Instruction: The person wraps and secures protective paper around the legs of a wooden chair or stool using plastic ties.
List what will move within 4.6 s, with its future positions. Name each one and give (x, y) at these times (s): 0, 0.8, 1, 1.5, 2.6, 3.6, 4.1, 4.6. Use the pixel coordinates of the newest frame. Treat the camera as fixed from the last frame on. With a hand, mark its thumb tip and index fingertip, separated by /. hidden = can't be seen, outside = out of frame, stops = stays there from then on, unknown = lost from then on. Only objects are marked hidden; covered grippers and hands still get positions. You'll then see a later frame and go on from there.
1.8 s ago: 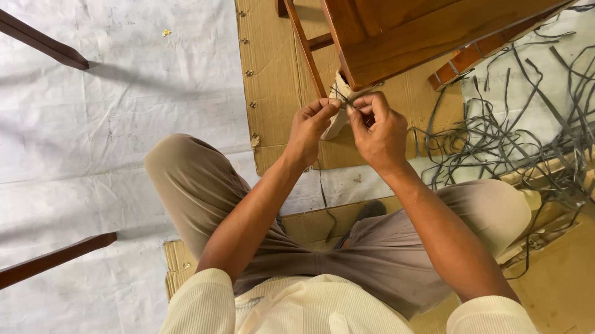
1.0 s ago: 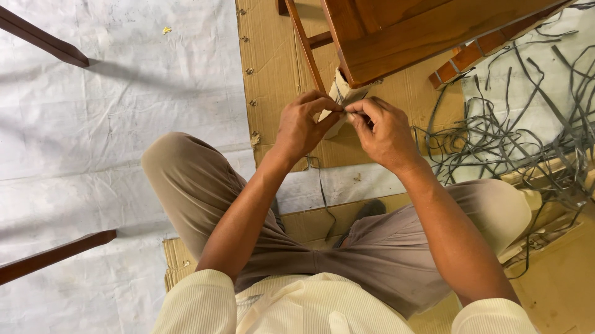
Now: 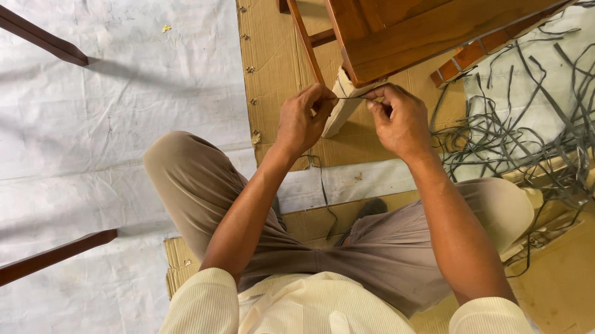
right hand: (369, 103)/(371, 97) (350, 108)/(345, 99) (349, 108)/(345, 99) (346, 106)/(346, 101) (347, 104)/(350, 98) (347, 106)/(348, 101) (347, 105)/(350, 102) (354, 109)/(357, 106)

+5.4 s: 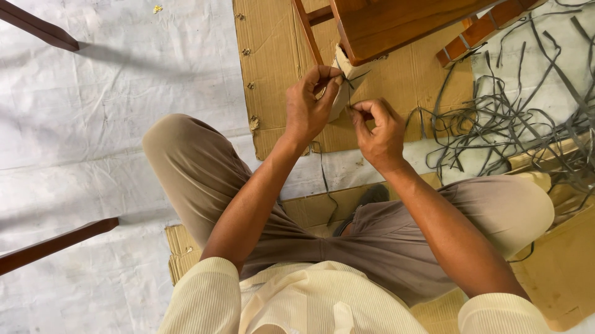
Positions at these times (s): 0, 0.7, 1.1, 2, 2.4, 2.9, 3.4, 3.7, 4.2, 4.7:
black plastic tie: (325, 184) (325, 184) (319, 167) (339, 156) (381, 94) (370, 85) (364, 82) (362, 95) (340, 134) (336, 118)
left hand: (339, 79)/(337, 74) (340, 95)/(328, 92) (333, 120)/(323, 112) (318, 106)/(313, 105) (324, 54)/(328, 33) (335, 66)/(349, 49) (319, 80)/(314, 80) (324, 95)/(320, 99) (330, 107)/(331, 107) (336, 100)/(339, 102)
right hand: (352, 110)/(356, 109) (330, 156)/(330, 146) (313, 188)/(315, 175) (344, 128)/(345, 124) (384, 71)/(385, 66) (379, 78)/(375, 66) (374, 81)/(374, 81) (369, 95)/(369, 99) (354, 110)/(352, 115) (351, 117)/(349, 113)

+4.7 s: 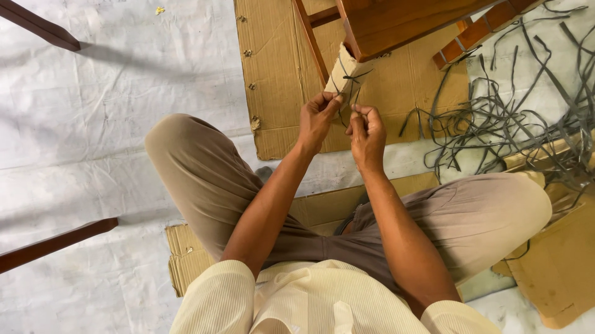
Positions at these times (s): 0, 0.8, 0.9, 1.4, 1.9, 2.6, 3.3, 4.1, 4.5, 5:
black plastic tie: (342, 107) (342, 110) (343, 111) (338, 114) (338, 113) (338, 103) (336, 99) (334, 95) (332, 96) (333, 89)
left hand: (338, 97)/(341, 99) (339, 108)/(338, 110) (339, 106)/(338, 109) (339, 107)/(341, 109) (336, 103)/(338, 114) (337, 120)/(334, 116) (314, 86)/(329, 96) (329, 101)/(331, 100) (331, 106)/(330, 100) (320, 91)/(315, 94)
right hand: (353, 113)/(351, 109) (348, 113)/(347, 117) (347, 114)/(347, 117) (346, 121)/(341, 119) (343, 116)/(343, 113) (343, 110)/(344, 103) (344, 108)/(345, 105) (341, 102)/(341, 98) (339, 103)/(337, 100) (348, 97)/(353, 95)

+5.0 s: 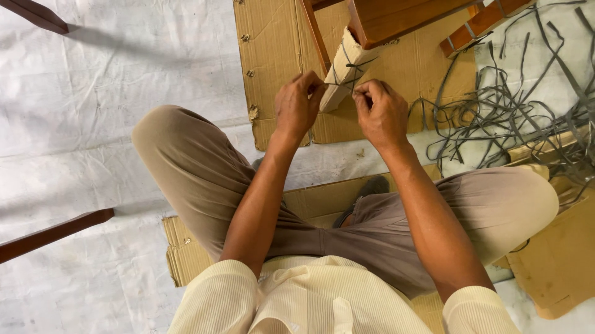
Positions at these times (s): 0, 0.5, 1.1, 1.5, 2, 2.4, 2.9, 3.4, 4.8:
left hand: (325, 85)/(319, 88) (325, 76)/(319, 79) (323, 82)/(327, 74) (321, 93)/(337, 80) (335, 103)/(338, 99) (339, 99)/(336, 95) (335, 84)/(333, 87) (336, 85)/(335, 85) (323, 80)/(340, 88)
right hand: (355, 93)/(360, 91) (359, 94)/(361, 89) (360, 94)/(359, 88) (359, 98)/(355, 94) (349, 97)/(343, 88) stops

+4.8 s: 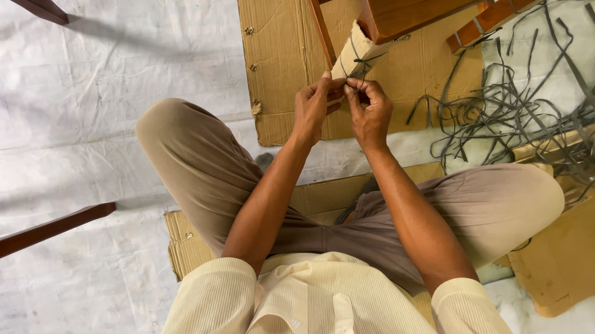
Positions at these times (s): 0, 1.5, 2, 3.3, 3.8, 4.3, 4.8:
long black plastic tie: (425, 95) (425, 95) (425, 95) (425, 95) (417, 100) (411, 174) (393, 122)
left hand: (326, 74)/(342, 83) (335, 76)/(335, 74) (338, 73)/(337, 70) (366, 133)/(364, 128) (365, 136)/(362, 132) (353, 119)/(352, 117) (361, 129)/(366, 124)
right hand: (347, 88)/(349, 82) (347, 89)/(349, 87) (347, 92)/(349, 92) (389, 123)/(401, 119) (399, 123)/(405, 119) (351, 143)/(348, 146) (406, 117)/(396, 118)

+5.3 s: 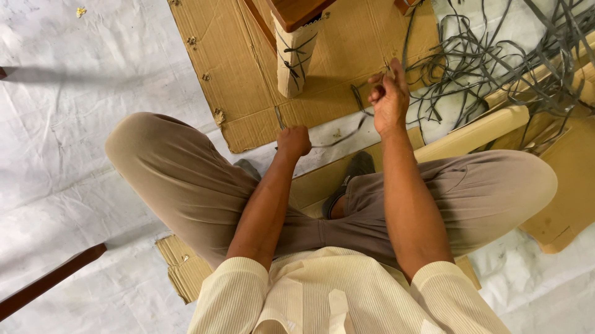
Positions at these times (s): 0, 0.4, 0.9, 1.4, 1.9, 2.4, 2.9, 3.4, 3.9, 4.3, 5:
long black plastic tie: (358, 127) (362, 100) (334, 91) (321, 92) (319, 89) (305, 92) (304, 90) (301, 91) (296, 93) stops
left hand: (301, 142)/(301, 139) (325, 125)/(331, 123) (286, 92)/(286, 91) (264, 47)/(256, 28) (265, 55)/(265, 53) (274, 76)/(275, 80) (276, 77)/(275, 78) (283, 82)/(284, 88) (290, 87)/(289, 93) (289, 89)/(290, 90) (284, 94)/(284, 89)
right hand: (387, 74)/(394, 57) (362, 83)/(363, 77) (328, 101)/(329, 108) (319, 48)/(318, 52) (312, 58)/(303, 43) (311, 65)/(310, 71) (307, 82)/(305, 85) (289, 91)/(289, 96) (286, 101)/(284, 103) (300, 96)/(292, 95) (291, 101)/(294, 99)

